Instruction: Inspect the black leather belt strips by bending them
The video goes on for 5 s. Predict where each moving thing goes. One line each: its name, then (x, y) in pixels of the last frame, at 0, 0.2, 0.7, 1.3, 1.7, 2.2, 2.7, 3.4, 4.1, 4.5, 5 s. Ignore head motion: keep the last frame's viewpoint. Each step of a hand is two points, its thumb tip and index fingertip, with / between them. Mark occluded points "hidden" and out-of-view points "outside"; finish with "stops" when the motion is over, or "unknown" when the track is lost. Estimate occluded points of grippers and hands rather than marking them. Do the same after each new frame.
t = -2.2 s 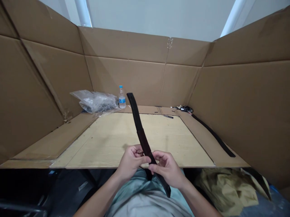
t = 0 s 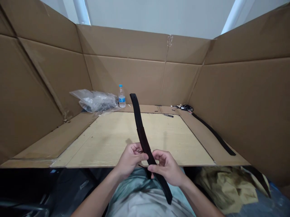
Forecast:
black curved strip with cord wrapping: (146, 148) (148, 149) (146, 131) (146, 116) (147, 119) (145, 120) (144, 118) (148, 121) (145, 119) (147, 121) (144, 118)
thin dark brown cord: (142, 166) (142, 166) (145, 157) (154, 150) (154, 150) (148, 146) (146, 144) (153, 151) stops
left hand: (150, 157)/(147, 152) (149, 151)/(141, 154) (148, 131)/(141, 135) (146, 116)/(141, 119) (147, 120)/(142, 123) (145, 119)/(142, 121) (146, 120)/(142, 122) stops
right hand: (147, 170)/(149, 161) (150, 163)/(156, 161) (147, 142)/(147, 137) (151, 122)/(147, 118) (149, 129)/(151, 125) (147, 126)/(146, 122) unknown

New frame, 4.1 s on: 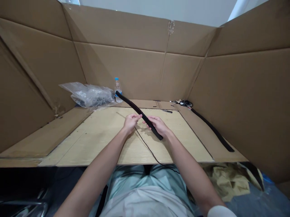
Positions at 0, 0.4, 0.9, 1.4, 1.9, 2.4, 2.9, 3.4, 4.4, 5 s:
right hand: (146, 119)/(145, 119) (145, 127)/(147, 124) (145, 121)/(145, 118) (145, 120)/(149, 120) (145, 127)/(148, 123) (145, 122)/(146, 118) (147, 119)/(148, 119) (146, 126)/(150, 121) (148, 118)/(149, 118) (143, 126)/(147, 121)

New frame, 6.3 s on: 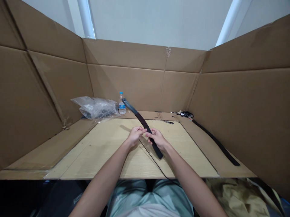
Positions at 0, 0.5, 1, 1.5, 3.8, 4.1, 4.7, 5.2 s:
black curved strip with cord wrapping: (146, 126) (147, 130) (146, 126) (148, 121) (133, 114) (142, 119) (141, 121) (144, 124)
thin dark brown cord: (155, 161) (155, 161) (155, 160) (166, 161) (211, 156) (162, 166) (152, 159) (151, 160)
left hand: (148, 130)/(142, 131) (147, 129)/(142, 132) (149, 129)/(143, 132) (157, 124)/(150, 127) (143, 117)/(135, 121) (150, 123)/(140, 126) (146, 123)/(141, 128) (148, 129)/(144, 130)
right hand: (145, 133)/(148, 133) (146, 137)/(148, 132) (149, 133)/(150, 130) (167, 143)/(162, 140) unknown

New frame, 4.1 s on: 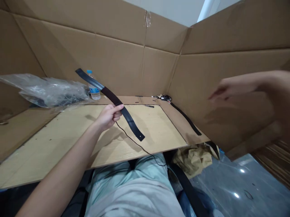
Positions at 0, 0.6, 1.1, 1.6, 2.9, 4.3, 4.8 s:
black curved strip with cord wrapping: (116, 101) (117, 105) (121, 108) (123, 108) (119, 105) (120, 108) (122, 109)
thin dark brown cord: (140, 146) (131, 142) stops
left hand: (126, 106)/(116, 110) (123, 107)/(118, 112) (125, 113)/(121, 115) (125, 113)/(122, 116) (125, 112)/(121, 113) (124, 112)/(121, 115) (123, 111)/(118, 116)
right hand: (166, 124)/(162, 126) (123, 112)/(125, 114) (124, 119)/(126, 118) (125, 109)/(126, 116) (124, 115)/(126, 114) (124, 116)/(125, 114) (126, 114)/(129, 115)

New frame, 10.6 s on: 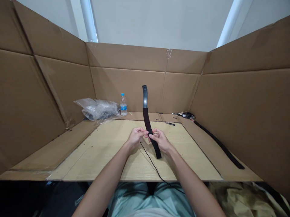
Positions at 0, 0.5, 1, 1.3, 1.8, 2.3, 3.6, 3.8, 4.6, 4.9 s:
right hand: (149, 136)/(152, 134) (147, 140)/(149, 132) (151, 130)/(151, 136) (151, 128)/(151, 135) (149, 134)/(148, 133) stops

